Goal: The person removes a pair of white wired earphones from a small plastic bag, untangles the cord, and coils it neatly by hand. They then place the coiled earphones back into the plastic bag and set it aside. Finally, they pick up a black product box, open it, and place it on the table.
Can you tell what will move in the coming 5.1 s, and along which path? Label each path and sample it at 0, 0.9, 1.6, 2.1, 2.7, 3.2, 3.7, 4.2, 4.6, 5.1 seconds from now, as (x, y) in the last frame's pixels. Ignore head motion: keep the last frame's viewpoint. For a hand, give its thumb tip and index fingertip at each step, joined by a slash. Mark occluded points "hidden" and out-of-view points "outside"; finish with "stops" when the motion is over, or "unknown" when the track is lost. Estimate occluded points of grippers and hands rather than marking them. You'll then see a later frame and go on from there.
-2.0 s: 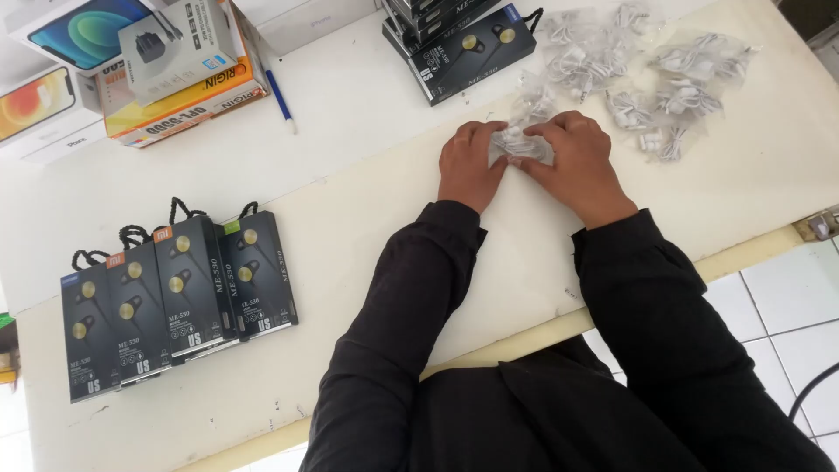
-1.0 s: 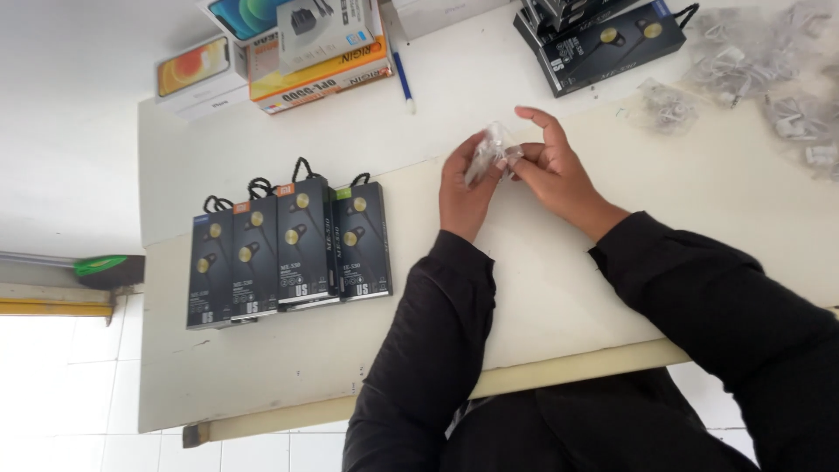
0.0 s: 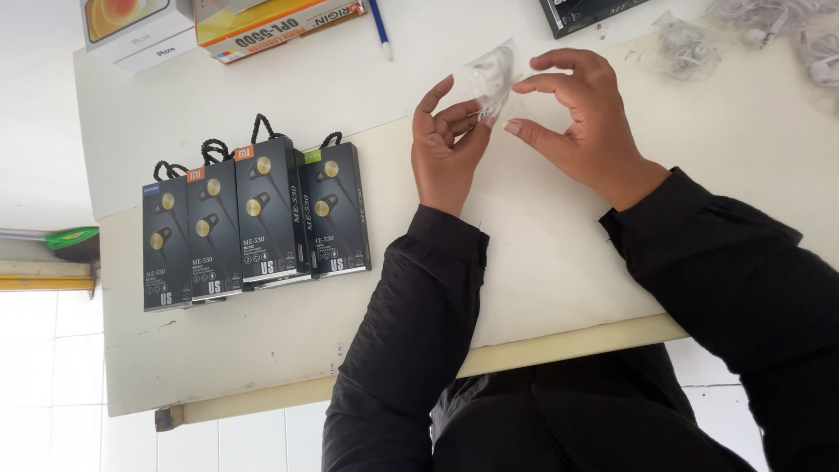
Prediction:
white wired earphones: (492, 81) (510, 97) (469, 110) (476, 111) (486, 120) (501, 96) (556, 56) (499, 93) (519, 112) (519, 112)
small clear plastic bag: (489, 79) (516, 88) (493, 99) (495, 96) (496, 113) (495, 103) (543, 169) stops
left hand: (488, 122)/(451, 83) (501, 122)/(495, 104) (439, 107)/(440, 89) (441, 108)/(445, 89) (452, 112)/(463, 90) (434, 113)/(439, 93) (485, 118)/(458, 82) (496, 121)/(493, 102) (510, 139)/(516, 120) (510, 128)/(513, 120)
right hand: (509, 125)/(518, 91) (532, 91)/(530, 90) (603, 39)/(605, 28) (548, 100)/(534, 89) (522, 125)/(524, 116) (558, 75)/(556, 70) (592, 45)/(592, 42) (549, 84)/(570, 57) (524, 110)/(538, 111) (528, 110)/(532, 113)

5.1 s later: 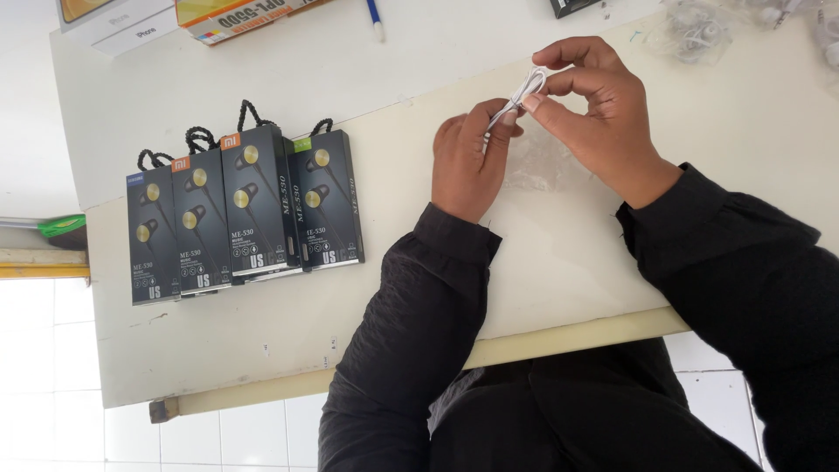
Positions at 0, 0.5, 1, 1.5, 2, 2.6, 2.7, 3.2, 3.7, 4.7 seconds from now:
white wired earphones: (518, 100) (515, 100) (506, 117) (535, 116) (504, 116) (515, 109) (518, 126) (529, 137) stops
thin twist tie: hidden hidden hidden (551, 77) (535, 93) (553, 97) (556, 95) (531, 97) (532, 99) (546, 99)
left hand: (508, 117)/(512, 108) (507, 116)/(514, 116) (490, 112)/(497, 143) (514, 143)/(500, 171) (485, 121)/(468, 151) (502, 128)/(493, 155) (499, 133)/(489, 156) (530, 122)/(513, 125) (517, 120)/(511, 115) (517, 119)/(521, 117)
right hand: (528, 98)/(532, 101) (522, 106)/(527, 101) (528, 104)/(530, 108) (557, 72)/(559, 75) (554, 79)/(559, 88) (566, 80)/(573, 84) (577, 76)/(579, 83) (552, 82)/(560, 92) (551, 86)/(557, 96) (563, 83)/(567, 84)

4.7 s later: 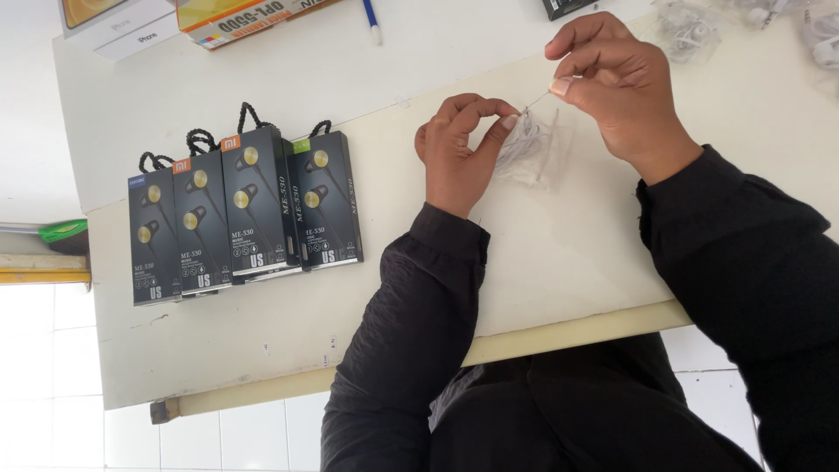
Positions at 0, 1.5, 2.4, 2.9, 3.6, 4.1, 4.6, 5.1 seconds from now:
white wired earphones: (519, 139) (494, 129) (499, 128) (489, 125) (454, 125) (452, 110) (461, 106) (462, 112)
thin twist tie: (537, 98) hidden (544, 69) stops
left hand: (510, 119)/(514, 117) (459, 123)/(486, 96) (533, 137)/(537, 133) (501, 115)/(497, 109) (416, 101)/(415, 103) (457, 123)/(453, 94) (505, 129)/(480, 104) (504, 138)/(499, 144)
right hand: (554, 84)/(557, 84) (533, 122)/(534, 116) (551, 69)/(566, 75) (500, 142)/(496, 124) (498, 176)/(515, 173) (452, 87)/(468, 92) (487, 85)/(501, 86) (487, 92)/(498, 92)

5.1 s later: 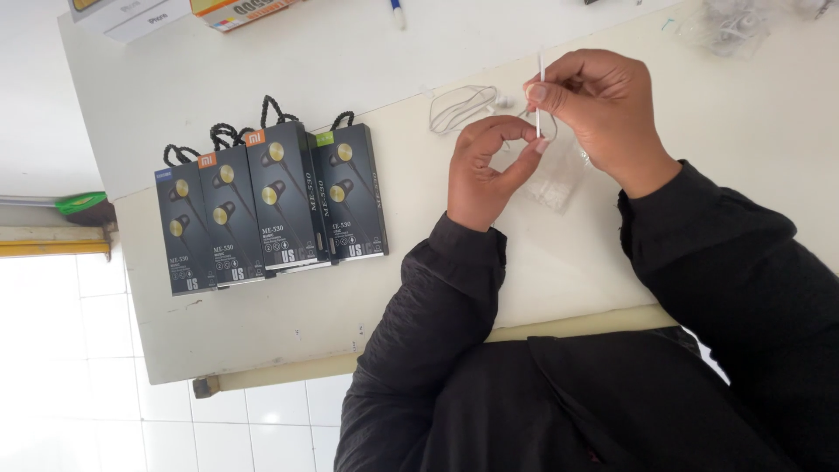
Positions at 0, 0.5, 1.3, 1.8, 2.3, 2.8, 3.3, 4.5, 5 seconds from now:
white wired earphones: (498, 110) (480, 104) (476, 109) (482, 99) (465, 105) (468, 105) (478, 102) (466, 105) (468, 107)
left hand: (541, 140)/(535, 146) (464, 111)/(467, 112) (434, 110)/(438, 114) (497, 117)/(455, 86) (444, 111)/(405, 92) (447, 120)/(425, 101) (506, 123)/(458, 87) (447, 119)/(407, 95) (440, 116)/(404, 97)
right hand: (526, 91)/(538, 92) (527, 124)/(513, 116) (514, 149)/(537, 143) (513, 142)/(518, 126) (514, 154)/(516, 151) (516, 159)/(528, 152) (509, 143)/(521, 134) (517, 142)/(517, 132) (515, 147)/(525, 143)

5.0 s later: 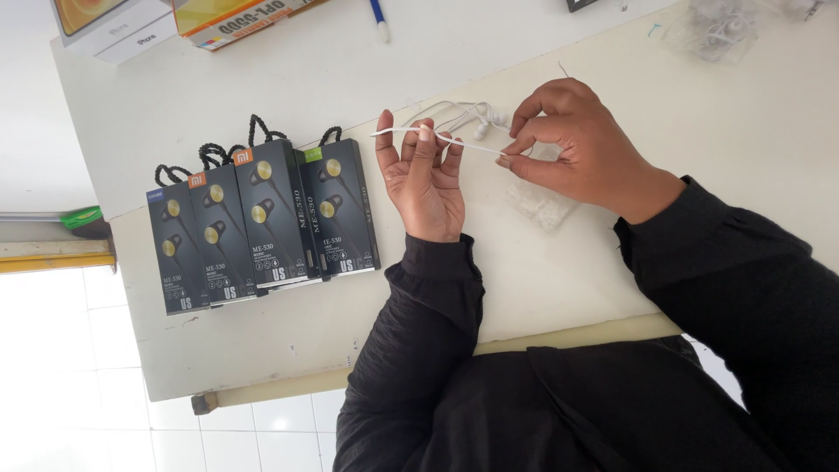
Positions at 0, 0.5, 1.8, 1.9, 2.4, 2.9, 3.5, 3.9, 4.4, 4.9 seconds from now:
white wired earphones: (452, 125) (453, 117) (457, 125) (458, 125) (455, 125) (455, 128) (455, 128) (454, 117) (486, 118) (487, 121)
left hand: (424, 134)/(388, 115) (453, 126)/(441, 106) (446, 136)/(407, 109) (450, 137)/(429, 112) (501, 144)/(453, 106) (481, 145)/(424, 104) (453, 139)/(402, 108) (480, 144)/(439, 107) (530, 156)/(523, 135) (526, 155)/(546, 158)
right hand: (501, 163)/(510, 159) (506, 152)/(525, 151) (500, 161)/(521, 155) (497, 163)/(521, 159) (500, 157)/(521, 150) (497, 161)/(491, 150) (501, 171)/(515, 163) (505, 150)/(516, 143) (530, 122)/(549, 120) (529, 117)/(548, 116)

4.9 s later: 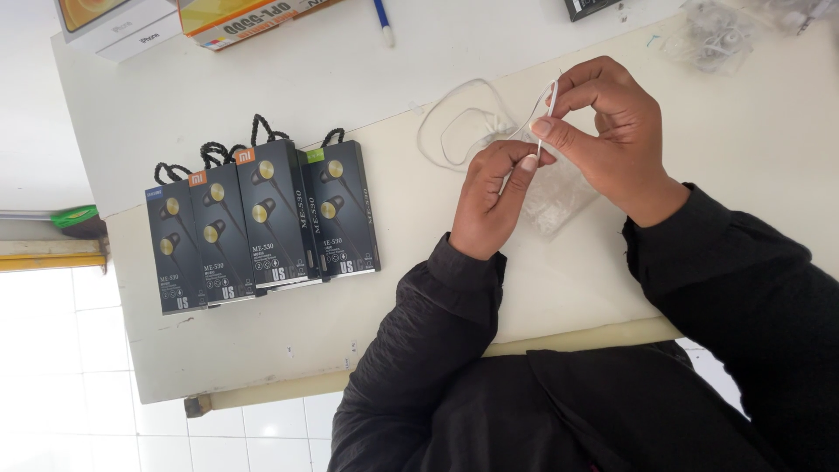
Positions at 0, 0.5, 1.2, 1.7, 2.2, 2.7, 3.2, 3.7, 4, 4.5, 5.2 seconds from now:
white wired earphones: (492, 125) (489, 123) (452, 130) (501, 118) (518, 115) (494, 133) (505, 128) (507, 129) (499, 122) (493, 127) (493, 132)
left hand: (530, 158)/(548, 161) (522, 160)/(527, 148) (377, 143)/(382, 136) (552, 174)/(550, 133) (490, 141)/(495, 131) (463, 135)/(464, 119) (516, 161)/(486, 115) (528, 161)/(513, 128) (516, 144)/(503, 122) (486, 131)/(480, 133) (495, 140)/(492, 137)
right hand: (533, 122)/(551, 120) (537, 134)/(528, 111) (519, 146)/(535, 144) (557, 115)/(562, 115) (674, 4)/(681, 27) (507, 180)/(505, 165) (518, 144)/(521, 132) (519, 145)/(525, 136) (512, 158)/(510, 134) (523, 132)/(566, 162) (524, 145)/(531, 123)

